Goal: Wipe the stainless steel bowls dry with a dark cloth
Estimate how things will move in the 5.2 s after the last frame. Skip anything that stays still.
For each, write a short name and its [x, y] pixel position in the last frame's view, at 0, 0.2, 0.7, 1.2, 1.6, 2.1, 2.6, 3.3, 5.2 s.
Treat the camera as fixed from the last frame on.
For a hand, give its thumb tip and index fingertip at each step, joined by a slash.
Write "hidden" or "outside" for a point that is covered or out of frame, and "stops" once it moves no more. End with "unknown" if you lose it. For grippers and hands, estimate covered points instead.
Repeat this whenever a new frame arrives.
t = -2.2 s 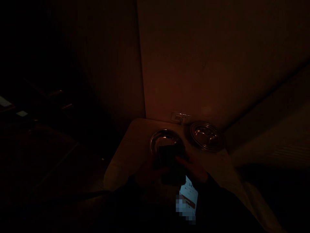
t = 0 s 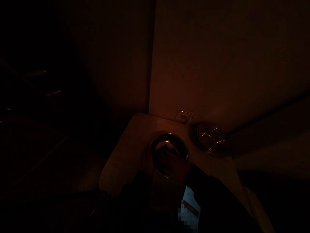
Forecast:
dark cloth: [165, 160] [164, 153] [163, 161] [162, 153] [164, 151] [164, 157] [164, 150] stops
right hand: [163, 168]/[157, 158] [162, 158]/[157, 150] [161, 165]/[155, 161] [161, 157]/[157, 151] [164, 155]/[158, 151] [163, 163]/[157, 161] [163, 154]/[159, 151] [166, 152]/[160, 148] [166, 154]/[161, 148]

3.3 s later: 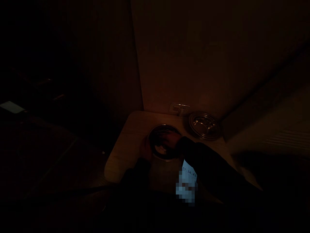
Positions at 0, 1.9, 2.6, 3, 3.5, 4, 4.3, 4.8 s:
dark cloth: [161, 138] [163, 140] [164, 148] [163, 143] [164, 142] [162, 151] [164, 141] [162, 152]
right hand: [162, 141]/[157, 138] [162, 143]/[158, 138] [163, 152]/[158, 147] [161, 147]/[159, 143] [162, 144]/[160, 141] [163, 157]/[158, 155] [161, 144]/[159, 141] [166, 158]/[160, 156]

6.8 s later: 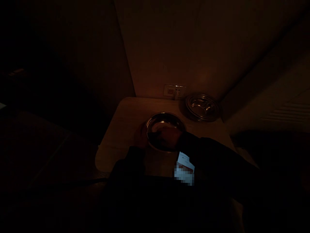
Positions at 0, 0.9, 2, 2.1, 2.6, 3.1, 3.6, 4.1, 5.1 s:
dark cloth: [158, 138] [157, 138] [161, 124] [158, 128] [155, 137] [160, 127] [158, 129] stops
right hand: [161, 142]/[155, 141] [159, 141]/[154, 139] [160, 127]/[160, 124] [158, 128]/[156, 126] [157, 138]/[151, 137] [158, 131]/[159, 127] [156, 130]/[155, 129] stops

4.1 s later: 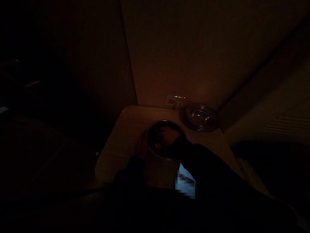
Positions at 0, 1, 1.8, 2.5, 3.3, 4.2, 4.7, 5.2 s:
dark cloth: [159, 137] [158, 137] [165, 135] [157, 145] [159, 148] [157, 148] [161, 133] [159, 146]
right hand: [160, 140]/[156, 138] [158, 140]/[156, 138] [162, 135]/[163, 133] [158, 148]/[152, 145] [162, 154]/[156, 153] [160, 151]/[155, 152] [157, 137]/[158, 131] [163, 150]/[155, 150]

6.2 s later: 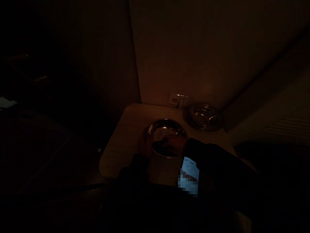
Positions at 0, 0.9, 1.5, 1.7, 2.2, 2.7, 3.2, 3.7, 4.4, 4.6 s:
dark cloth: [162, 146] [159, 143] [167, 140] [159, 143] [159, 143] [157, 137] [158, 139] [162, 129] [165, 131] [167, 128]
right hand: [166, 151]/[159, 150] [162, 146]/[157, 146] [171, 143]/[166, 142] [162, 144]/[156, 143] [163, 145]/[157, 144] [156, 138]/[152, 136] [159, 140]/[153, 138] [159, 131]/[159, 127] [164, 132]/[163, 129] [162, 130]/[162, 126]

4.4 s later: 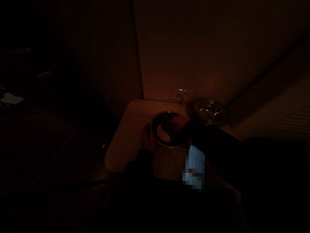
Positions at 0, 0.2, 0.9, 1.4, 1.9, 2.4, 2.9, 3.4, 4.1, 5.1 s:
dark cloth: [170, 126] [171, 124] [163, 124] [162, 136] [167, 125] [164, 137] [166, 124] [164, 138] [160, 126] [163, 138]
right hand: [168, 127]/[167, 125] [166, 125]/[166, 122] [162, 127]/[161, 124] [165, 139]/[160, 139] [162, 126]/[162, 122] [166, 140]/[161, 139] [164, 126]/[163, 122] [168, 141]/[162, 141] [159, 129]/[159, 125] [165, 141]/[158, 139]

